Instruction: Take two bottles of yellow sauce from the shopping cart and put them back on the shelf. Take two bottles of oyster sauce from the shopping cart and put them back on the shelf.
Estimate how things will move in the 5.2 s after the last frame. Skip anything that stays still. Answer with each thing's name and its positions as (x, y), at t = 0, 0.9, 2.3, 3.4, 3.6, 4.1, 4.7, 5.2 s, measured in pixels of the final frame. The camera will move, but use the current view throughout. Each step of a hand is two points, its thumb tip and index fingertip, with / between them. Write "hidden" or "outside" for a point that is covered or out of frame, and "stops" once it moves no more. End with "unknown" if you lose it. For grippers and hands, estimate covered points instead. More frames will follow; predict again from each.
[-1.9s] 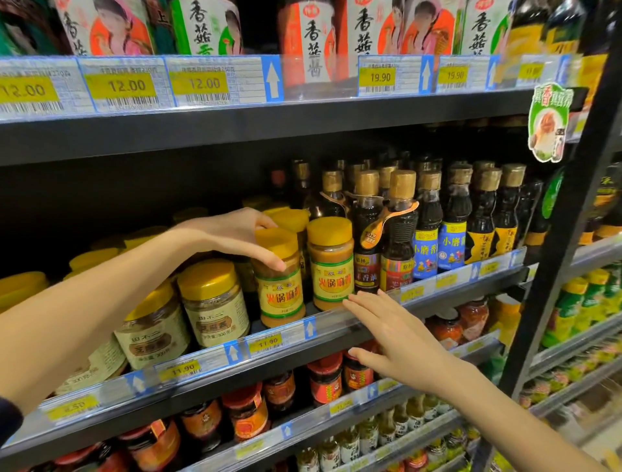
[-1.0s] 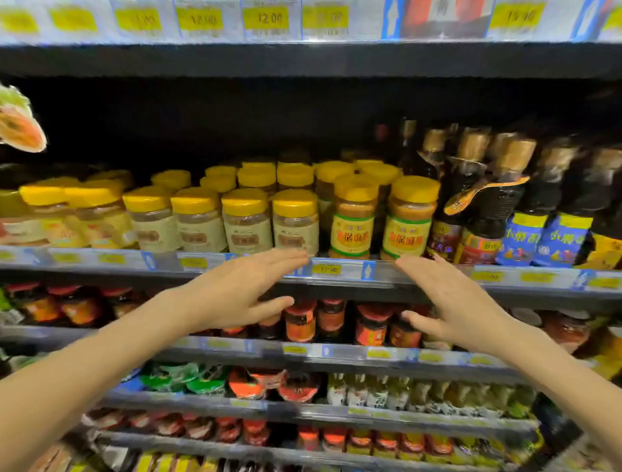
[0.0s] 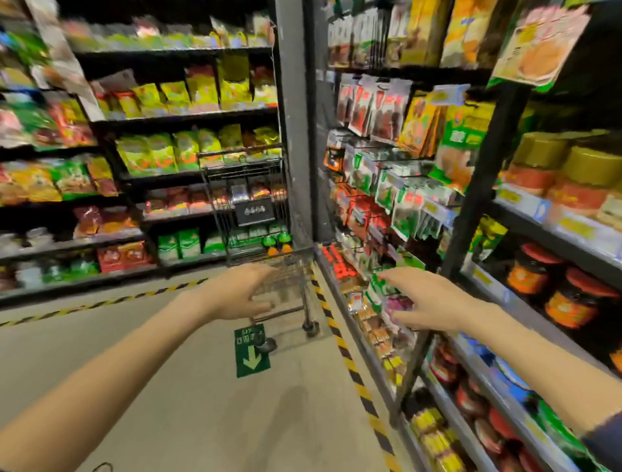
green-label oyster sauce bottle: (270, 244) (270, 244) (268, 254) (259, 251) (257, 248) (248, 217) (263, 150) (333, 123)
green-label oyster sauce bottle: (285, 241) (285, 241) (277, 233) (279, 242) (274, 240) (265, 206) (283, 137) (346, 121)
left hand: (277, 301)/(282, 263) (249, 221)/(240, 216) (270, 245)/(266, 250) (261, 240)/(259, 245) (260, 236)/(256, 244) (252, 213)/(247, 210) (265, 155)/(261, 149) (317, 134)/(318, 122)
right hand: (382, 309)/(369, 265) (299, 208)/(295, 202) (276, 240)/(280, 240) (271, 245)/(282, 249) (267, 241)/(276, 248) (263, 214)/(264, 215) (278, 149)/(285, 147) (327, 140)/(341, 127)

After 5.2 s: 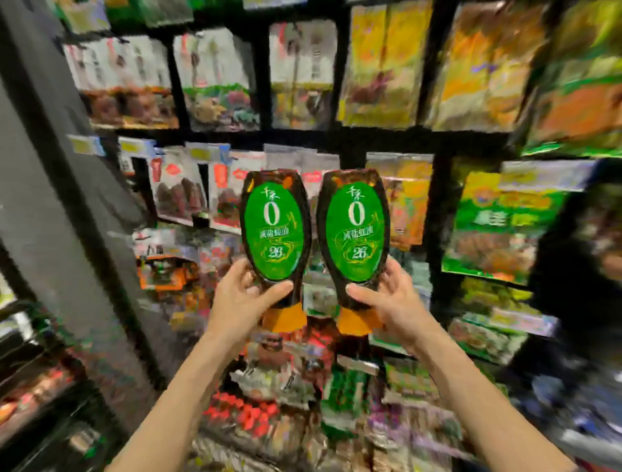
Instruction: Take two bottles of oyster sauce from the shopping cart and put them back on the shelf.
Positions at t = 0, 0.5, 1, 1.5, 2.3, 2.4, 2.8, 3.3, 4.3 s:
green-label oyster sauce bottle: (275, 241) outside hidden hidden hidden hidden hidden hidden hidden
green-label oyster sauce bottle: (355, 241) outside hidden hidden hidden hidden hidden hidden hidden
left hand: (286, 285)/(275, 259) outside unknown
right hand: (342, 296)/(356, 257) outside unknown

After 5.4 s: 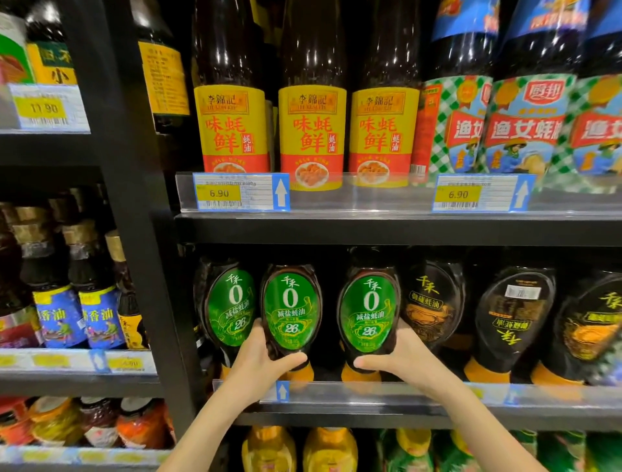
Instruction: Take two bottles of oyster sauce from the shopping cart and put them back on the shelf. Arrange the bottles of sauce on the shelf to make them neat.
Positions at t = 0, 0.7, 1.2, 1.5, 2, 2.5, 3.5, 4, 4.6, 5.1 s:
green-label oyster sauce bottle: (368, 316) (370, 320) (368, 317) (367, 314) (370, 313) (367, 314) (342, 369) hidden hidden hidden
left hand: (310, 358)/(282, 325) (311, 359)/(255, 304) (316, 349)/(256, 291) (315, 346)/(256, 290) (316, 347)/(254, 295) (316, 348)/(254, 296) outside/(102, 454) outside outside outside
right hand: (353, 362)/(360, 320) (345, 370)/(398, 293) (343, 354)/(404, 289) (342, 348)/(402, 290) (345, 348)/(405, 292) (345, 350)/(405, 291) outside/(239, 448) outside outside outside

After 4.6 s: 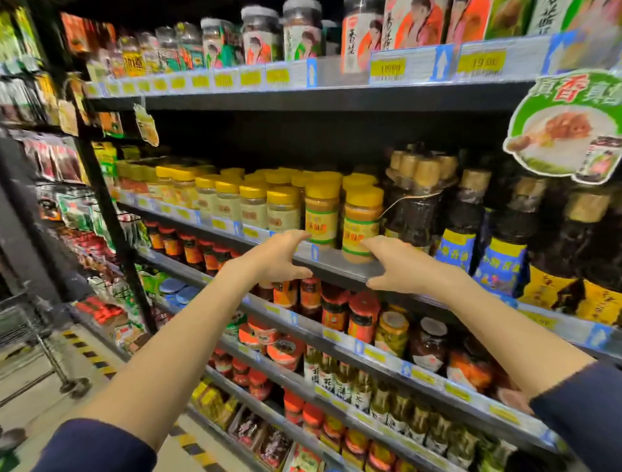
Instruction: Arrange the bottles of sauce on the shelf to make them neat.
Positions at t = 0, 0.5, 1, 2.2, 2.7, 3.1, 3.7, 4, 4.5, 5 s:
yellow sauce jar with yellow-green label: (362, 224) (362, 224) (357, 222) (353, 222) (349, 221) (347, 215) stops
left hand: (314, 269)/(313, 227) (304, 235)/(310, 199) (318, 205)/(325, 171) (320, 211)/(334, 175) (304, 209)/(316, 169) (264, 203)/(282, 173) (249, 205)/(266, 177) (249, 203)/(264, 179) (253, 203)/(266, 181) (220, 195)/(232, 167)
right hand: (365, 281)/(362, 251) (351, 247)/(362, 223) (349, 213)/(359, 179) (347, 215)/(352, 183) (344, 218)/(345, 179) (298, 207)/(308, 171) (268, 206)/(283, 187) (273, 207)/(284, 186) (272, 205)/(286, 185) (244, 200)/(253, 175)

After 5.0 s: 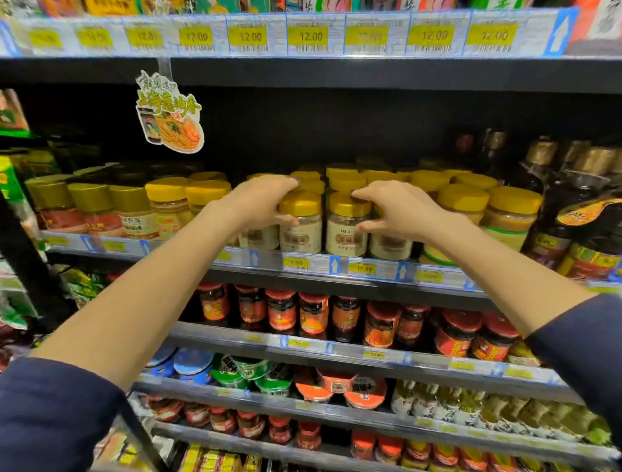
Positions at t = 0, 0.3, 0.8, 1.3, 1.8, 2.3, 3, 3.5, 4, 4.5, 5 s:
small yellow-lidded jar with beige label: (259, 236) (259, 236) (254, 220) (257, 219) (256, 226) (256, 226) hidden hidden hidden hidden hidden
yellow-lidded jar with yellow label: (208, 201) (208, 201) (208, 201) (208, 201) (208, 201) (208, 201) (214, 213) (219, 212) (226, 205) stops
yellow-lidded jar with yellow label: (171, 207) (171, 207) (171, 207) (171, 207) (171, 207) (171, 207) (166, 209) (165, 208) (141, 193) stops
left hand: (300, 221)/(301, 176) (259, 217)/(263, 178) (248, 220)/(258, 188) (255, 217)/(256, 194) (216, 216)/(222, 164) (146, 221)/(156, 162) (155, 235)/(169, 183) (162, 231)/(174, 180) (87, 228)/(87, 168) (85, 225)/(92, 175) (92, 223)/(97, 173)
right hand: (353, 225)/(349, 186) (304, 218)/(305, 181) (281, 220)/(288, 190) (293, 219)/(299, 190) (261, 215)/(264, 175) (202, 228)/(190, 168) (226, 242)/(211, 186) (232, 235)/(217, 183) (164, 234)/(149, 180) (144, 237)/(126, 185) (152, 230)/(141, 187)

